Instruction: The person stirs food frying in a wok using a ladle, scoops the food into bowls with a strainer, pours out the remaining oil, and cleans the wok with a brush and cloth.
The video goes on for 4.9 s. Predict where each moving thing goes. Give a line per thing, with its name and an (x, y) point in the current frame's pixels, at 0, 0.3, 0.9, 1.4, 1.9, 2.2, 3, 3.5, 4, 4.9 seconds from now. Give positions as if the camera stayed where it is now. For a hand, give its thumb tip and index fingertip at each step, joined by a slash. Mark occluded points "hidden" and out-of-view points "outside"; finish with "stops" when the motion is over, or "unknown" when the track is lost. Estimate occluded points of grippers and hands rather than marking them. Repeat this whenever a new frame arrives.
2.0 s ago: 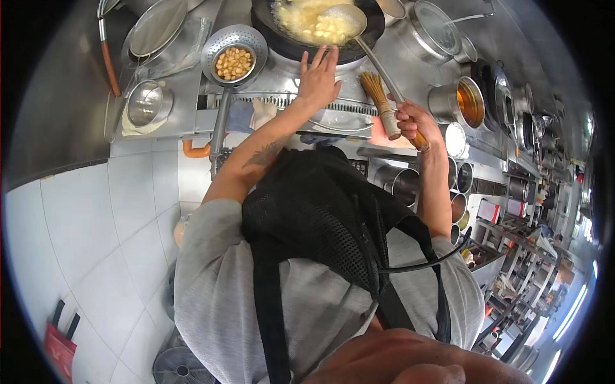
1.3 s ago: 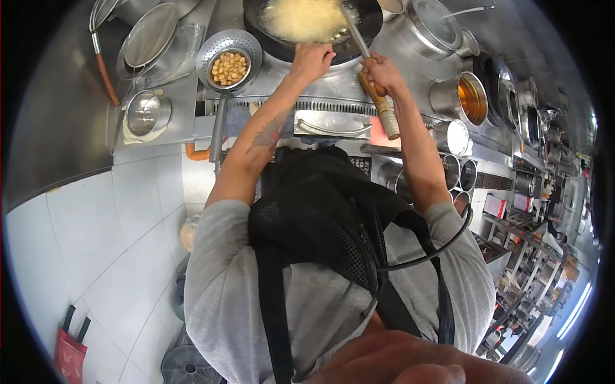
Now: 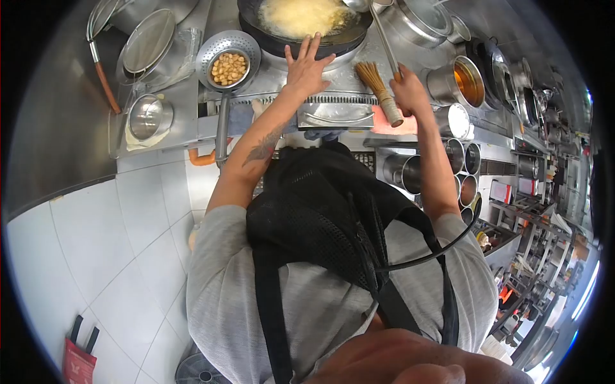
long steel ladle with wooden handle: (383, 36) (348, 42) (376, 50) (419, 66) (363, 53) (347, 38) (355, 31) (365, 54) (387, 30) (363, 52)
black wok: (305, 12) (306, 13) (306, 17) (305, 35) (306, 17) (306, 17) (306, 15) (307, 16) (307, 15) (306, 21)
left hand: (327, 82)/(334, 57) (329, 86)/(332, 62) (332, 84)/(331, 40) stops
right hand: (391, 78)/(396, 66) (363, 68)/(354, 66) (397, 94)/(391, 87) (450, 125)/(445, 93) (408, 112)/(403, 85) (385, 85)/(380, 66) (373, 55)/(366, 55) (404, 90)/(394, 84) (408, 73)/(405, 63) (395, 84)/(386, 77)

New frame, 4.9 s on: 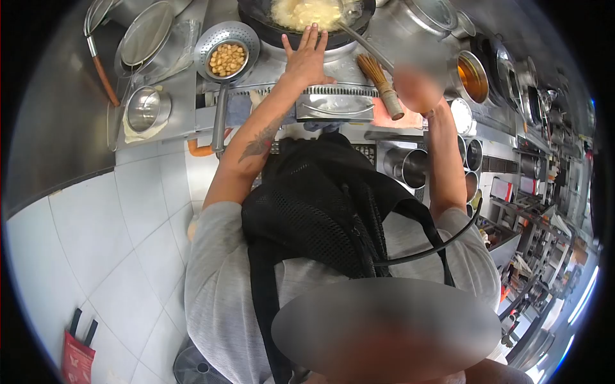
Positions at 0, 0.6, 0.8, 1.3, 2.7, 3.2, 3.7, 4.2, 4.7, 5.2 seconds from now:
long steel ladle with wooden handle: (363, 43) (385, 31) (385, 41) (402, 75) (365, 42) (366, 23) (411, 24) (400, 29) (341, 18) (343, 40)
bamboo wok brush: (381, 85) (381, 85) (381, 85) (421, 94) (486, 105) (436, 84) (377, 83) stops
left hand: (332, 80)/(325, 31) (374, 69)/(361, 47) (395, 63)/(393, 66) (392, 93)/(386, 96) (334, 86)/(321, 87) (340, 69)/(324, 73) (408, 78)/(396, 81) (390, 77)/(380, 70) (339, 65)/(331, 29) (336, 67)/(332, 31)
right hand: (396, 76)/(387, 69) (387, 81)/(388, 74) (384, 83)/(378, 78) (422, 105)/(425, 95) (506, 113)/(517, 104) (453, 98)/(451, 85) (390, 93)/(395, 84) (407, 94)/(404, 92) (358, 48)/(356, 49) (379, 83)/(370, 80)

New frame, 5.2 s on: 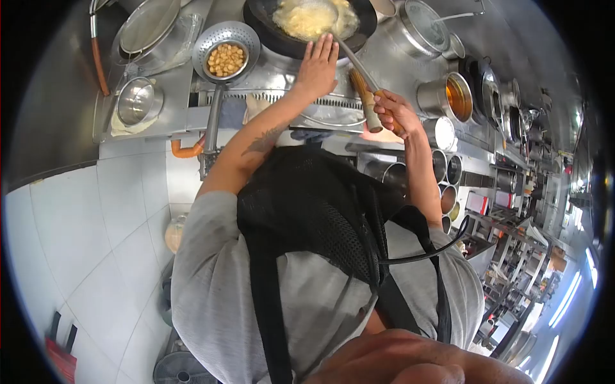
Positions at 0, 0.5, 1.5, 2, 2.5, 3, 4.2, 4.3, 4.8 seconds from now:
long steel ladle with wooden handle: (350, 55) (408, 64) (361, 35) (348, 25) (357, 52) (391, 40) (387, 60) (395, 60) (372, 57)
left hand: (336, 79)/(338, 44) (364, 160)/(366, 149) (314, 159)/(305, 162) (336, 57)/(330, 46) (337, 52)/(328, 51) (337, 56)/(339, 48) (335, 75)/(337, 41) (331, 81)/(336, 46) (332, 85)/(337, 44)
right hand: (378, 99)/(370, 96) (433, 127)/(434, 98) (390, 75)/(387, 56) (356, 53)/(359, 45) (387, 80)/(373, 78) (403, 76)/(404, 65) (408, 110)/(410, 93) (421, 115)/(424, 93) (422, 114)/(413, 90)

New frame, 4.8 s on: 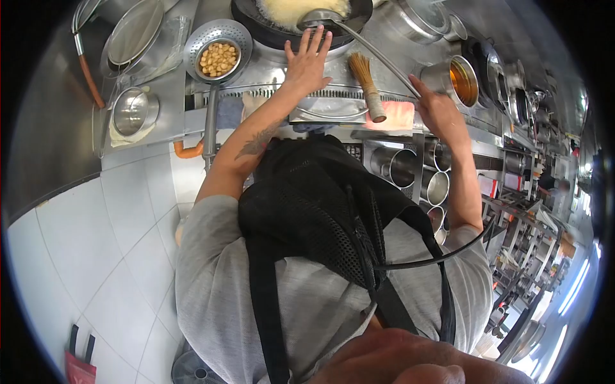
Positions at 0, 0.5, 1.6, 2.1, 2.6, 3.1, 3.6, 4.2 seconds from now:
long steel ladle with wooden handle: (369, 46) (337, 18) (364, 48) (397, 34) (346, 34) (366, 48) (400, 48) (355, 39)
right hand: (426, 104)/(415, 78) (371, 57)/(368, 38) (398, 84)/(388, 79) (412, 73)/(416, 59) (362, 52)/(348, 50) (396, 95)/(387, 82) (425, 121)/(425, 91) (396, 93)/(389, 71)

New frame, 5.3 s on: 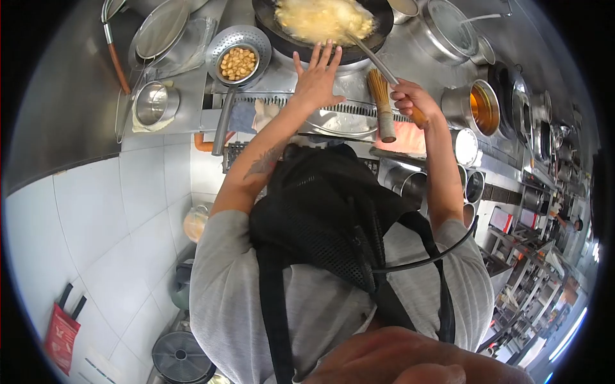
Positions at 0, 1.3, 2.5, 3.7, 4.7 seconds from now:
long steel ladle with wooden handle: (369, 54) (405, 53) (409, 73) (352, 36) (367, 59)
left hand: (341, 99)/(340, 49) (353, 99)/(334, 47) (351, 98)/(335, 48) (343, 98)/(334, 49) (339, 97)/(327, 53)
right hand: (395, 84)/(386, 82) (412, 97)/(417, 80) (426, 130)/(427, 103) (389, 83)/(384, 62) (389, 95)/(381, 92)

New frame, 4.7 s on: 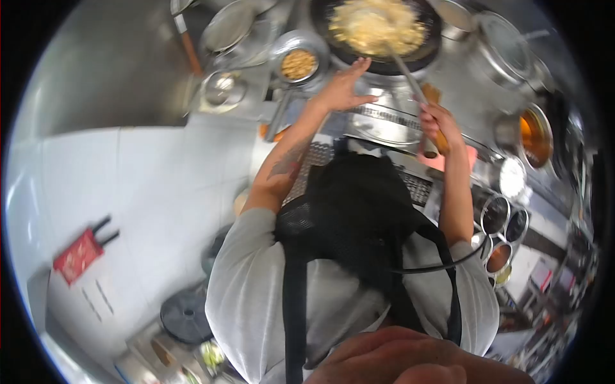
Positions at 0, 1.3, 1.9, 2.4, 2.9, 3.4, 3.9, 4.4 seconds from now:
long steel ladle with wooden handle: (403, 67) (399, 76) (433, 88) (453, 82) (438, 65) (394, 31) (402, 30) (396, 50)
round wire mesh strainer: (229, 27) (283, 4) outside (371, 16) (347, 19) (335, 17) (337, 18) (347, 24)
left hand: (374, 101)/(366, 60) (252, 43)/(256, 38) (298, 25)/(301, 26) (331, 52)/(338, 55) (320, 67)/(327, 70) (314, 68)/(322, 67) (315, 74)/(324, 71) (328, 76)/(335, 74)
right hand: (424, 104)/(417, 101) (379, 126)/(393, 118) (415, 143)/(420, 132) (433, 143)/(438, 130) (426, 123)/(433, 115) (403, 96)/(414, 80) (408, 89)/(420, 65) (410, 56)/(412, 62)

